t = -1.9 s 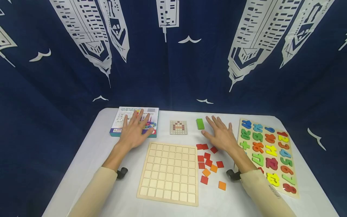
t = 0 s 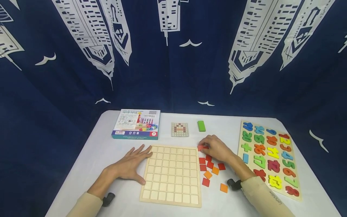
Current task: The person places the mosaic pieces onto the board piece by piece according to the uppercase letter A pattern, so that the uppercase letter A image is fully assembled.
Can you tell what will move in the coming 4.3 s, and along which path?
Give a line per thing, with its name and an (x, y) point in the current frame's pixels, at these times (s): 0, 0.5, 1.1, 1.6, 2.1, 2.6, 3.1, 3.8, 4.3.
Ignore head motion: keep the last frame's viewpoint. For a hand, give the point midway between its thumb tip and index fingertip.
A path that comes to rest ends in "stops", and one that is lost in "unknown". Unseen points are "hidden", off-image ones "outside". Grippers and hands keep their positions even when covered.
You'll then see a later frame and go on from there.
red square mosaic tile: (201, 148) (201, 147) (200, 145) (190, 146) (178, 149) (174, 150) stops
right hand: (203, 149) (203, 147) (202, 144) (194, 144) (181, 148) (177, 148) stops

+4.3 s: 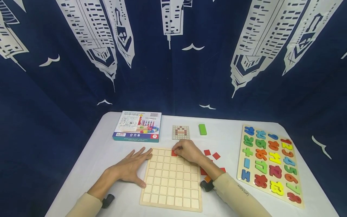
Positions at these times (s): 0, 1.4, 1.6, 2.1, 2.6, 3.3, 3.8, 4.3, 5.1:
red square mosaic tile: (207, 153) (207, 153) (207, 153) (207, 152) (206, 152) (202, 152) (194, 154) (182, 157) (169, 159)
right hand: (178, 151) (208, 150) (209, 152) (210, 152) (209, 151) (205, 151) (197, 153) (186, 154) (172, 157)

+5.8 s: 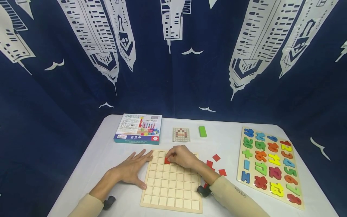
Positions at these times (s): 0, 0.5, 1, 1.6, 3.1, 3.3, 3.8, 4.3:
right hand: (171, 159) (171, 158) (171, 158) (172, 157) (215, 153) (217, 155) (219, 158) (221, 158)

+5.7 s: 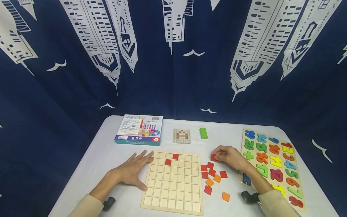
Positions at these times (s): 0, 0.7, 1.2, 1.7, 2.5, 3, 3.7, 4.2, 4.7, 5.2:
red square mosaic tile: (214, 157) (204, 155) (195, 156) (186, 159) (182, 163) stops
right hand: (217, 157) (207, 155) (197, 155) (189, 156) (184, 161) (184, 162) (183, 162) (183, 162) (183, 162) (188, 161)

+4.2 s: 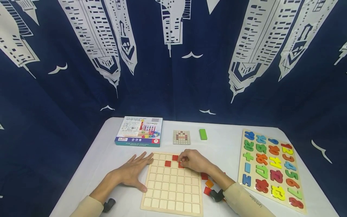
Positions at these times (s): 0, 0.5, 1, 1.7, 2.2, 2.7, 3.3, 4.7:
red square mosaic tile: (204, 169) (204, 169) (204, 169) (204, 169) (204, 169) (204, 169) (203, 169) (188, 167)
right hand: (183, 164) (183, 164) (188, 163) (206, 165) (206, 170) (206, 169) (205, 167) (189, 165)

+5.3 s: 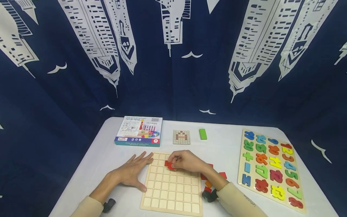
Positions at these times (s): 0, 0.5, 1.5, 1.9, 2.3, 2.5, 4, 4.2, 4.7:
red square mosaic tile: (171, 166) (163, 168) (160, 170) stops
right hand: (174, 164) (166, 166) (163, 168) (163, 167) (163, 167) (163, 167) (191, 158) (200, 158) (211, 164)

